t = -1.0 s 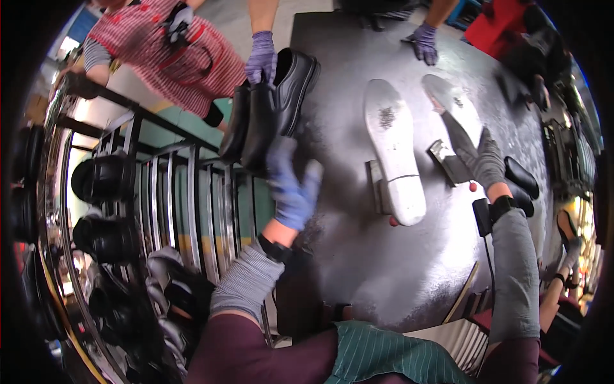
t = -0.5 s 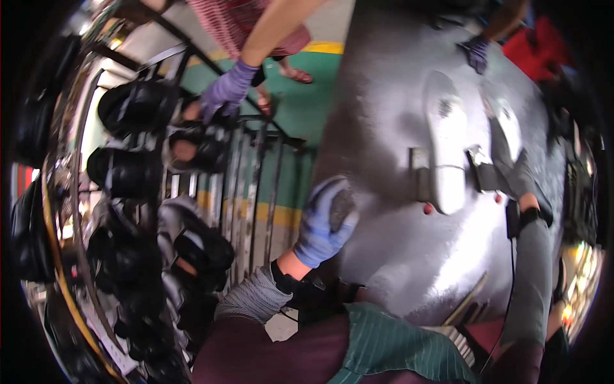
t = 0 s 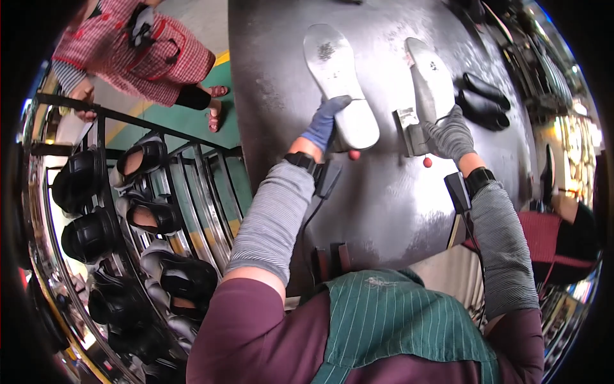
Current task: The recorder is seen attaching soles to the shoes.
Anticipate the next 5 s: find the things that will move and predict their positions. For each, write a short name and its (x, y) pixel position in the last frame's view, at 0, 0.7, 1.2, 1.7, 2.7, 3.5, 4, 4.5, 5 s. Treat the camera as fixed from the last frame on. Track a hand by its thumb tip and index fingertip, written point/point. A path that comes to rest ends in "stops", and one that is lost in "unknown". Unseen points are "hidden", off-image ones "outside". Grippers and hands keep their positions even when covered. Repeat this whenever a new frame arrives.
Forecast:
silver shoe last on stand: (339, 86) (348, 241) (374, 261) (433, 306) (433, 306) (433, 306) (433, 306) (433, 306) hidden
silver shoe last on stand: (431, 82) (398, 126) (387, 106) (387, 106) (387, 106) (387, 106) (387, 106) hidden hidden
black leather loafer upper: (486, 90) (486, 90) (486, 90) (486, 90) (486, 90) (486, 90) (484, 112) (473, 138) (429, 233)
silver last instep piece: hidden hidden hidden hidden (397, 292) (486, 273) (490, 265) (510, 256) (470, 274)
left hand: (351, 98)/(363, 106) (314, 243)/(326, 242) (306, 230)/(291, 214) (347, 276)/(310, 250) (400, 302)/(377, 290) (462, 248)/(471, 230) (516, 133)/(501, 135) (477, 166)/(475, 159) (451, 307)/(447, 273)
right hand: (429, 124)/(459, 112) (423, 207)/(449, 185) (426, 301)/(444, 284) (399, 305)/(403, 289) (413, 285)/(406, 281) (495, 277)/(490, 282) (503, 257)/(500, 255) (521, 252)/(514, 250) (481, 281)/(473, 267)

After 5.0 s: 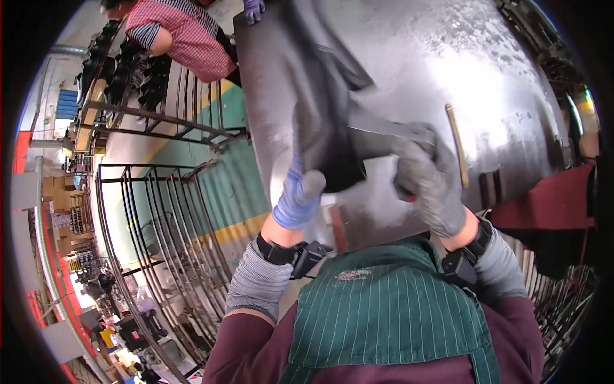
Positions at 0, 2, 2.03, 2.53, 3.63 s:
black leather loafer upper: (321, 101) (358, 201) (362, 200) (389, 69) hidden
flat wooden stick: (457, 145) (457, 145) (457, 145) (457, 145) (368, 306)
left hand: (320, 177)/(315, 120) (377, 263)/(351, 242) (382, 262)/(357, 243) (409, 103)/(403, 105) (327, 305)/(325, 301)
right hand: (402, 147)/(395, 135) (376, 292)/(397, 253) (384, 286)/(400, 250) (440, 216)/(452, 191) (405, 320)/(406, 312)

